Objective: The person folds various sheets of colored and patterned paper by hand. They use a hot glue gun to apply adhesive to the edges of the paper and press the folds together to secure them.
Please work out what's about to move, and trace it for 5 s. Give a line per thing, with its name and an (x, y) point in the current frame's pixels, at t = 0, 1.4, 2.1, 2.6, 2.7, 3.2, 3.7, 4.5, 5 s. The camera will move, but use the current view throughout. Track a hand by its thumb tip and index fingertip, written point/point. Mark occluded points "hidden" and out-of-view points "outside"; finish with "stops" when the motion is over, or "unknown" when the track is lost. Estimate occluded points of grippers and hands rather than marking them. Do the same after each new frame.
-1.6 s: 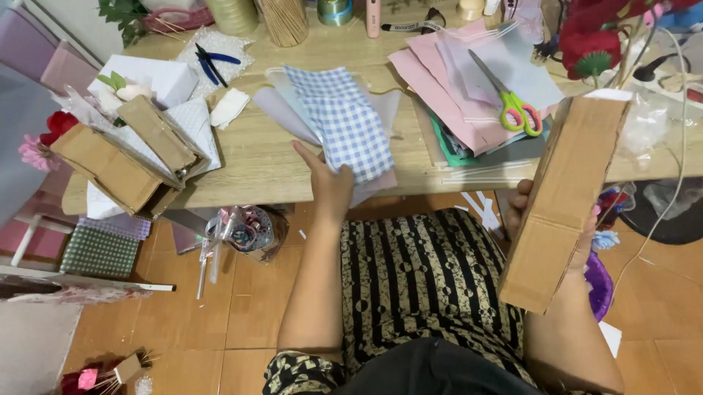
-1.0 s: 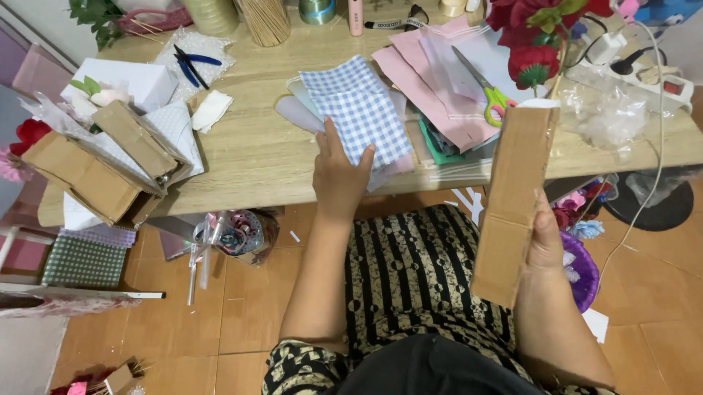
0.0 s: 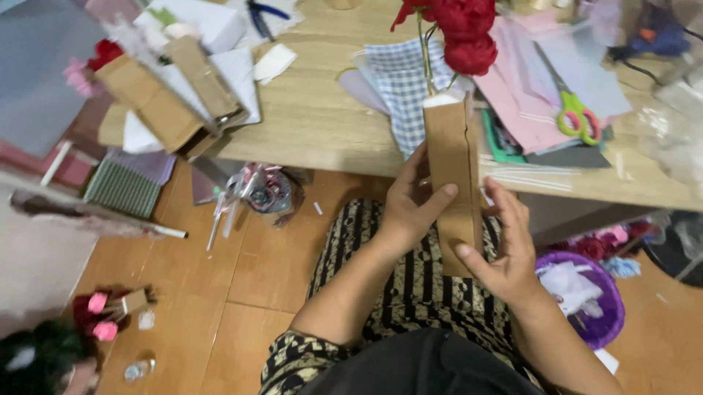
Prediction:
cardboard sleeve with red roses: (453, 181) (260, 89) (282, 89) stops
bunch of gingham and pastel wrapping sheets: (398, 93) (398, 93) (420, 91) (396, 67) (395, 71) (461, 105) (447, 122) (407, 127) (417, 129)
white translucent sheet with gold edge: hidden hidden hidden (476, 61) (495, 74) (546, 155) (493, 194) (493, 203) (517, 196)
left hand: (455, 191)/(425, 144) (266, 126)/(249, 117) (405, 142)/(369, 107) (373, 162)/(344, 125) (378, 163)/(353, 125) (412, 179)/(385, 135) (435, 198)/(441, 170) (391, 187)/(402, 165) (376, 188)/(386, 167)
right hand: (455, 245)/(496, 186) (440, 162)/(456, 131) (440, 156)/(461, 124) (491, 174)/(485, 132) (457, 167)/(468, 142) (461, 196)/(469, 184) (472, 209)/(466, 190) (502, 214)/(487, 212) (527, 185)/(519, 177)

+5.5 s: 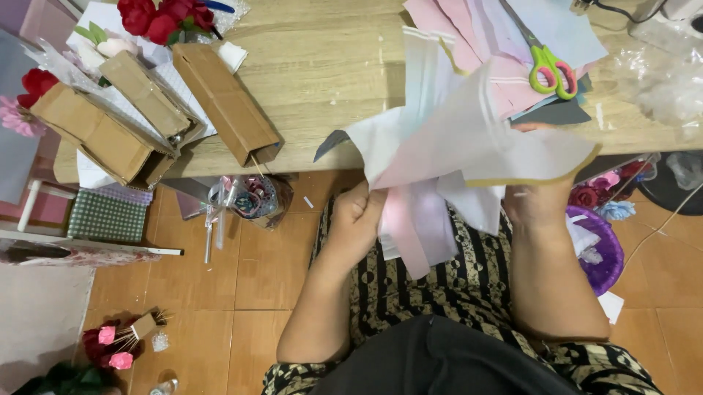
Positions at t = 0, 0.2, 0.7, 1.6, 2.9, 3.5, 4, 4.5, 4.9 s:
bunch of gingham and pastel wrapping sheets: (417, 159) (423, 165) (429, 198) (394, 113) (394, 127) (341, 139) (330, 93) (342, 81) (340, 104)
white translucent sheet with gold edge: (522, 159) (505, 178) (479, 198) (535, 155) (602, 149) (647, 149) (655, 157) (626, 146) (582, 147)
left hand: (376, 186)/(391, 202) (398, 191)/(404, 174) (403, 190)/(414, 185) (333, 159)/(346, 164) (317, 154)/(325, 171) (287, 150)/(290, 147) (310, 124)/(313, 122) (311, 83)/(274, 88) (291, 103)/(258, 99)
right hand: (497, 147)/(547, 110) (479, 168)/(546, 115) (467, 170)/(476, 161) (582, 127)/(609, 107) (652, 125)/(688, 105) outside outside (675, 134)/outside (619, 129)/(644, 111)

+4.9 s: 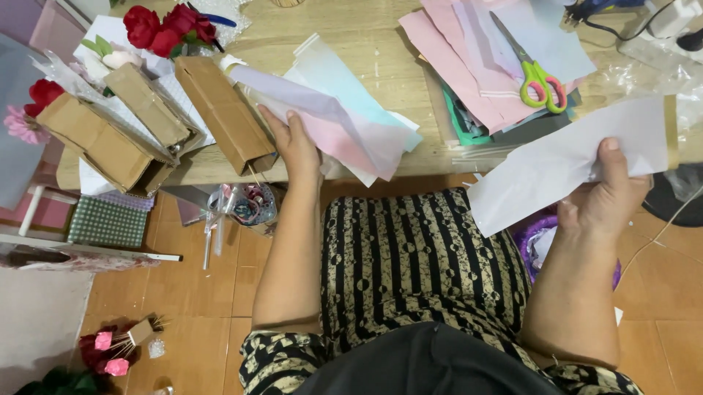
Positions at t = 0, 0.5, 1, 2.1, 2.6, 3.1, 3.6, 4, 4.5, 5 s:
bunch of gingham and pastel wrapping sheets: (335, 115) (365, 148) (370, 153) (407, 309) (394, 308) (379, 300) (371, 307) (375, 304) (364, 308) (376, 305)
white translucent sheet with gold edge: (571, 159) (521, 169) (507, 178) (546, 187) (522, 215) (502, 213) (465, 223) (478, 233) (525, 273) (502, 250)
strip of clear tape: hidden hidden hidden hidden hidden hidden hidden (506, 208) (547, 202) (570, 203)
left hand: (287, 114)/(256, 110) (332, 129)/(313, 115) (348, 158)/(324, 123) (446, 236)/(439, 196) (416, 217)/(408, 181) (395, 214)/(436, 200) (422, 231)/(468, 222) (448, 248)/(450, 236) (440, 270)/(437, 265) (449, 274)/(445, 272)
right hand: (607, 143)/(631, 125) (551, 142)/(568, 124) (530, 148)/(544, 123) (581, 173)/(595, 136) (582, 232)/(579, 212) (622, 224)/(614, 185) (465, 220)/(474, 226) (514, 195)/(522, 199) (563, 180)/(566, 192) (597, 179)/(599, 193)

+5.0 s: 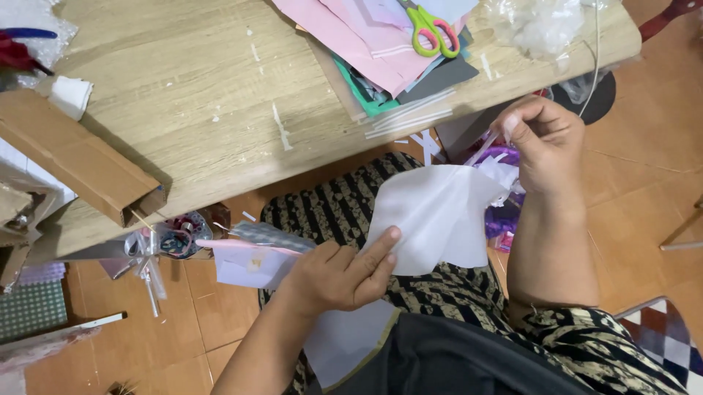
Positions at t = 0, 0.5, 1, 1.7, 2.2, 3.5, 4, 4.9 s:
bunch of gingham and pastel wrapping sheets: (324, 318) (317, 311) (319, 310) (324, 301) (319, 307) (323, 298) (332, 295) (352, 286)
white translucent sheet with gold edge: (434, 217) (393, 228) (345, 211) (364, 203) (359, 208) (407, 238) (442, 234) (402, 137)
strip of clear tape: (485, 146) (618, 73) outside (544, 33) hidden hidden hidden hidden
left hand: (391, 257)/(385, 259) (321, 256)/(326, 258) (284, 260)/(297, 243) (301, 236)/(311, 227) (288, 245)/(307, 230) (289, 231)/(295, 221) (328, 233)/(331, 220) (351, 237)/(344, 239)
right hand: (504, 116)/(508, 129) (656, 53)/(643, 75) outside (550, 33)/(547, 28) (553, 39)/(569, 12) (411, 178)/(431, 135) (424, 181)/(413, 172) (420, 147)/(412, 140)

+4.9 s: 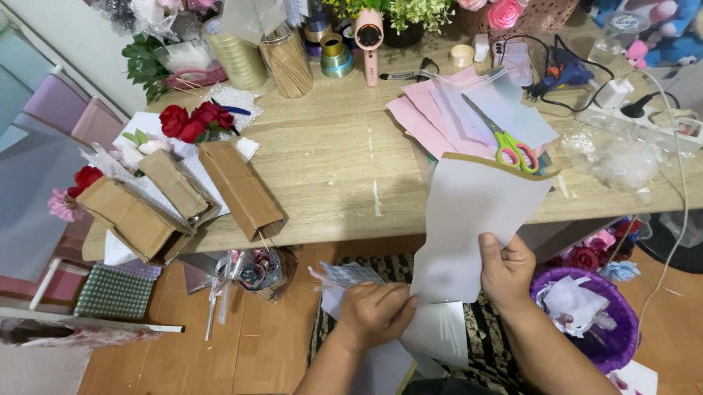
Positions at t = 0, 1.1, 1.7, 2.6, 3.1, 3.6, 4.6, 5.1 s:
bunch of gingham and pastel wrapping sheets: (406, 340) (404, 348) (409, 345) (413, 339) (414, 347) (416, 335) (434, 341) (441, 312)
white translucent sheet with gold edge: (475, 225) (441, 249) (443, 248) (428, 251) (431, 282) (424, 254) (440, 226) (525, 118)
left hand: (415, 296)/(408, 296) (408, 301)/(403, 303) (408, 303)/(404, 270) (396, 285)/(393, 304) (393, 283)/(392, 291) (383, 278)/(389, 296) (417, 273)/(420, 293) (487, 244)/(481, 212)
right hand: (489, 238)/(483, 231) (472, 241)/(462, 247) (471, 239)/(461, 247) (450, 243)/(442, 232) (444, 264)/(445, 250) (438, 248)/(434, 251) (471, 238)/(517, 205) (550, 124)/(571, 97)

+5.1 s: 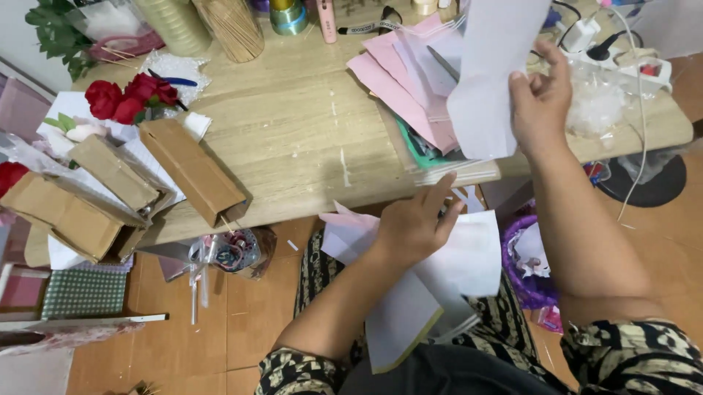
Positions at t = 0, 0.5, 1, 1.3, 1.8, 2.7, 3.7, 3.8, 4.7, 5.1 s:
bunch of gingham and pastel wrapping sheets: (417, 280) (420, 231) (422, 227) (418, 229) (422, 228) (417, 225) (433, 272) (430, 276) (429, 288) (450, 321)
white translucent sheet with gold edge: (492, 71) (433, 81) (430, 80) (427, 82) (431, 80) (435, 100) (433, 171) (424, 187) (425, 174) (401, 231)
green and pink scissors: (445, 66) (462, 83) (477, 97) (486, 79) (451, 89) (475, 82) (477, 100) stops
left hand: (459, 208)/(451, 177) (452, 158)/(433, 130) (453, 157)/(432, 135) (453, 158)/(431, 134) (450, 158)/(430, 135) (450, 168)/(434, 143) (405, 217)/(401, 217) (401, 231)/(400, 187) (449, 261)/(409, 204) (407, 241)/(401, 286)
right hand: (517, 75)/(538, 44) (459, 70)/(463, 65) (473, 112)/(480, 99) (491, 94)/(496, 87) (459, 109)/(463, 101) (456, 100)/(473, 98) (451, 209)/(458, 185) (461, 195)/(486, 149) (467, 197)/(473, 195) (422, 240)/(432, 255)

